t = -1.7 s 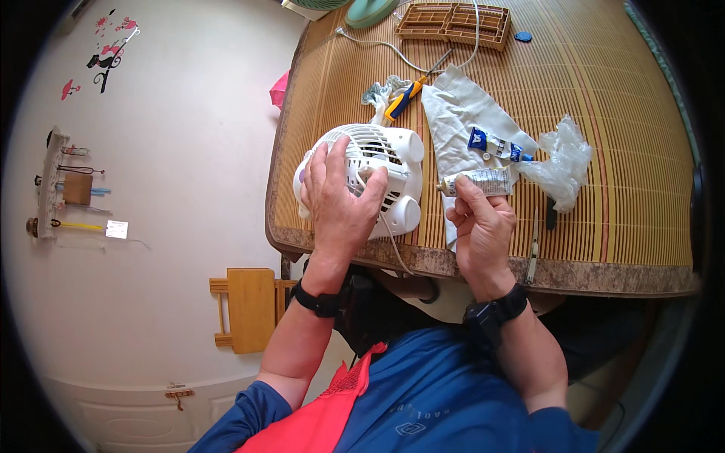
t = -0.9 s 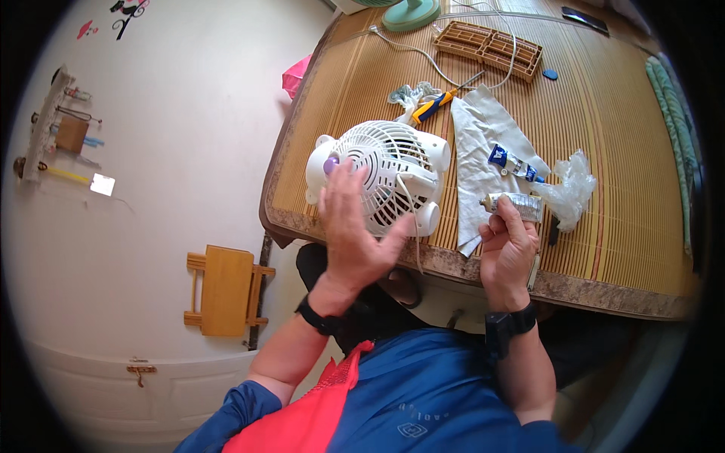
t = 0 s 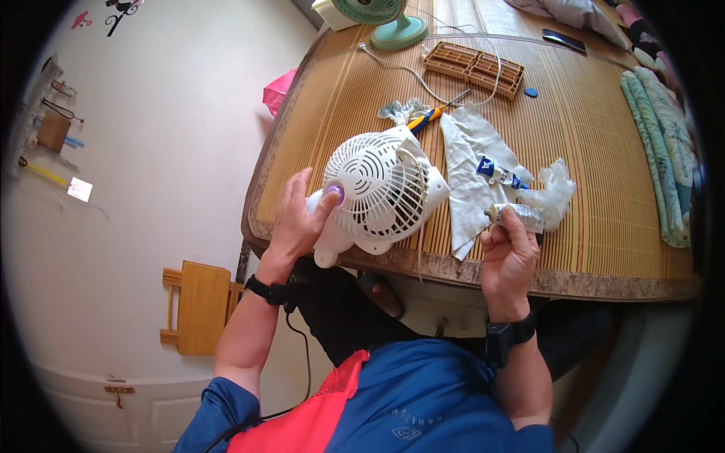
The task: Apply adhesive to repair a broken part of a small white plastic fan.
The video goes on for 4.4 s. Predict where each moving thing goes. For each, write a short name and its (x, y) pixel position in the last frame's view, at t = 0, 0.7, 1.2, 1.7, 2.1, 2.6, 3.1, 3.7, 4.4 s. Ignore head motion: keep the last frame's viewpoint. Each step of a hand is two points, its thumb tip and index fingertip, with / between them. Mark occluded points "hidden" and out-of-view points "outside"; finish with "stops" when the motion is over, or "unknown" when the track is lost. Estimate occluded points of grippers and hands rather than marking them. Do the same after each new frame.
small white plastic fan: (376, 195) (388, 180) (389, 181) (389, 180) (383, 178) stops
silver and yellow adhesive tube: (515, 216) (477, 162) (464, 160) (459, 160) (455, 161) (454, 164) (453, 165) (452, 163) (450, 159)
left hand: (335, 195)/(309, 170) (386, 158)/(416, 133) (388, 171)/(415, 143) (398, 176)/(412, 144) stops
right hand: (512, 211)/(511, 211) (462, 158)/(460, 162) (447, 158)/(445, 159) (443, 156)/(441, 157) (440, 156)/(437, 158) (437, 158)/(436, 160) (438, 158)/(436, 161) (436, 157)/(436, 158) (433, 154)/(433, 155)

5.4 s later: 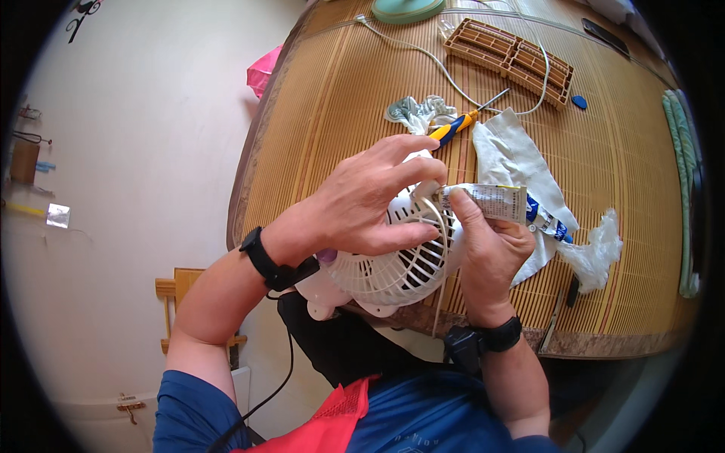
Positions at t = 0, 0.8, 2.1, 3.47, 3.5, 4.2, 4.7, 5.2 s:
small white plastic fan: (383, 245) (379, 258) (373, 257) (396, 242) stops
silver and yellow adhesive tube: (487, 202) (495, 204) (494, 213) (475, 207) (475, 207) (475, 214) stops
right hand: (457, 198)/(458, 190) (464, 200)/(463, 184) (462, 206)/(465, 191) (442, 210)/(456, 200) (442, 210)/(456, 200) (441, 217)/(452, 206) (443, 216)/(453, 208) (447, 212)/(454, 207)

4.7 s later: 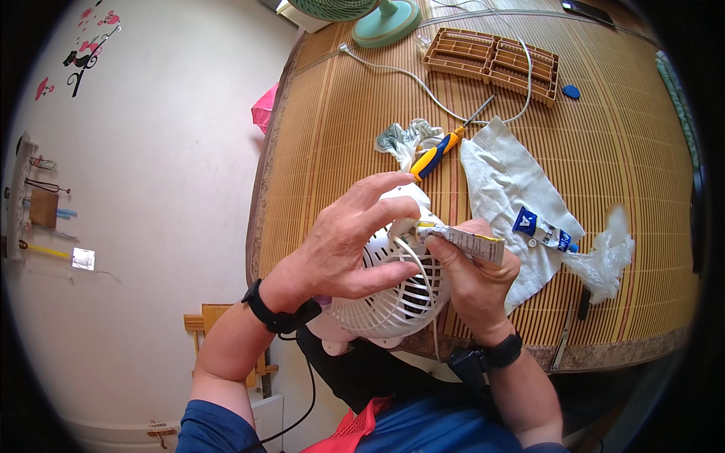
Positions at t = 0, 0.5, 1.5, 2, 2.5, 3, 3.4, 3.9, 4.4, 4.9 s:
silver and yellow adhesive tube: (464, 240) (466, 238) (465, 225) (488, 220) (485, 224) (476, 236) (476, 236) (475, 235) (512, 221) (553, 234)
right hand: (431, 246)/(439, 238) (434, 242)/(441, 237) (437, 232)/(441, 221) (469, 222)/(462, 220) (465, 225)/(459, 221) (443, 239)/(449, 233) (442, 238)/(449, 235) (442, 238)/(448, 234) (501, 218)/(491, 214) (570, 229)/(555, 236)

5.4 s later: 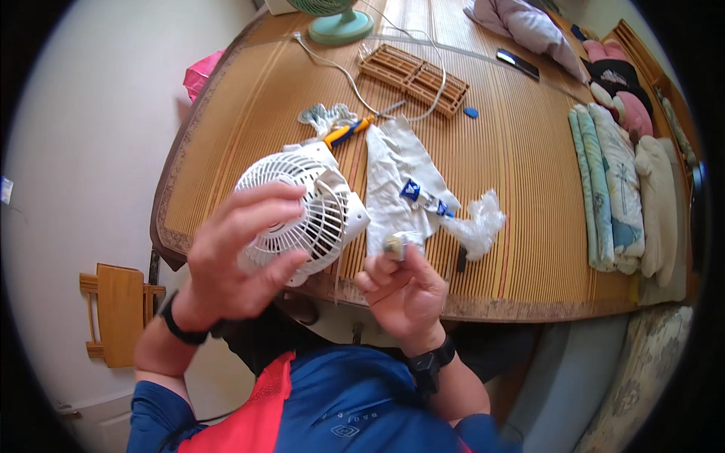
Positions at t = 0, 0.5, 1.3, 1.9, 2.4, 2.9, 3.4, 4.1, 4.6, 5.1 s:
silver and yellow adhesive tube: (402, 243) (347, 324) (362, 306) (356, 310) (351, 318) (348, 315) (344, 318) (342, 325) stops
slim metal utility knife: (445, 288) (445, 288) (446, 284) (449, 294) (411, 314) (391, 321) (383, 326) (378, 332) stops
left hand: (301, 254)/(297, 206) (331, 340)/(346, 316) (361, 318)/(358, 305) (352, 319)/(349, 308) (350, 324)/(356, 309) (349, 323)/(350, 311) (345, 326)/(346, 315) (346, 332)/(345, 318) (343, 334)/(340, 321) (336, 327)/(336, 318)
right hand: (418, 242)/(399, 249) (359, 314)/(343, 330) (450, 283)/(464, 282) (459, 286)/(456, 280) (412, 325)/(402, 313) (403, 336)/(396, 324) (396, 340)/(386, 333) (393, 342)/(382, 338) (389, 341)/(373, 341) (389, 340)/(373, 341)

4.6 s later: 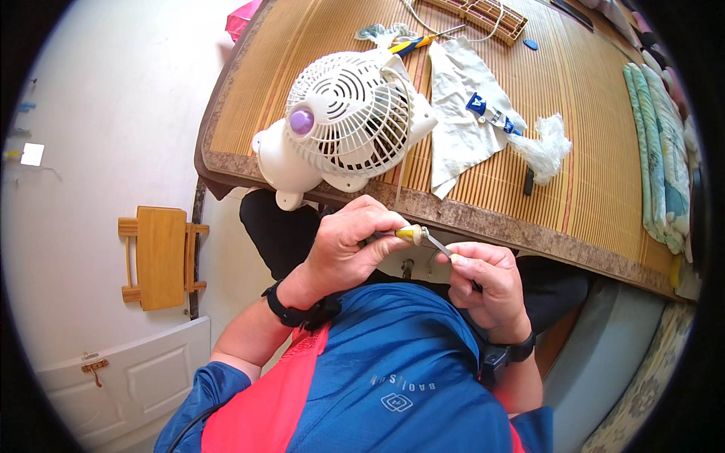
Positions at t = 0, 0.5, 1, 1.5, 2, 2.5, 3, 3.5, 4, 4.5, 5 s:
silver and yellow adhesive tube: (402, 234) (402, 230) (397, 234) (398, 243) (397, 244) (394, 238) (380, 244) (381, 268) (444, 252) (457, 229) (436, 229)
slim metal utility knife: (442, 247) (439, 248) (441, 242) (442, 239) (442, 236) (443, 232) (450, 241) (474, 187) (467, 167) (489, 204) (483, 241)
white cloth: (464, 113) (464, 113) (464, 113) (464, 113) (464, 113) (464, 113) (464, 113) (464, 113) (464, 113) (475, 124) (474, 125)
left hand: (406, 244)/(405, 227) (399, 235)/(401, 220) (397, 235)/(403, 226) (397, 236)/(408, 231) (396, 237)/(406, 231) (390, 239)/(397, 232) (376, 250)/(383, 238) (382, 278)/(387, 263) (441, 264)/(450, 249) (453, 236)/(462, 223) (431, 238)/(439, 224)
right hand: (456, 257)/(438, 256) (456, 257)/(438, 257) (454, 255)/(437, 252) (450, 250)/(447, 231) (453, 254)/(444, 233) (454, 251)/(455, 232) (460, 252)/(450, 245) (479, 196)/(478, 194) (473, 174)/(480, 185) (492, 211)/(495, 218) (494, 251)/(488, 249)

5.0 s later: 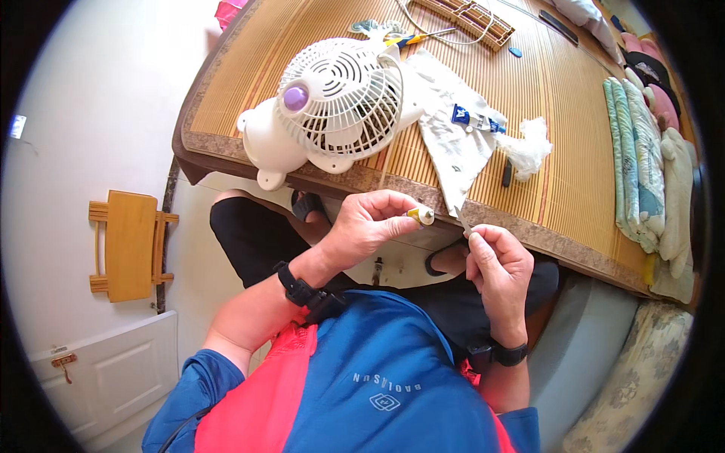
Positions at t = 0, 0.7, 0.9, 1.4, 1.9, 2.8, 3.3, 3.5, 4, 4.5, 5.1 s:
small white plastic fan: (330, 106) (330, 106) (330, 106) (330, 106) (337, 116) (337, 121) stops
silver and yellow adhesive tube: (417, 214) (426, 205) (437, 191) (451, 111) (424, 88) (413, 89) stops
slim metal utility knife: (464, 224) (492, 173) (492, 173) hidden hidden hidden hidden hidden hidden hidden hidden
white cloth: (453, 122) (438, 124) stops
left hand: (412, 222)/(420, 210) (416, 204)/(424, 193) (422, 196)/(430, 176) (330, 59)/(345, 21) (371, 68)/(406, 25) (362, 75)/(404, 50) (365, 78)/(402, 60) stops
right hand: (474, 235)/(468, 233) (422, 229)/(434, 204) (436, 203)/(438, 189) (452, 118)/(452, 112) (427, 93)/(427, 90) (419, 95)/(420, 91) (420, 95)/(421, 89) stops

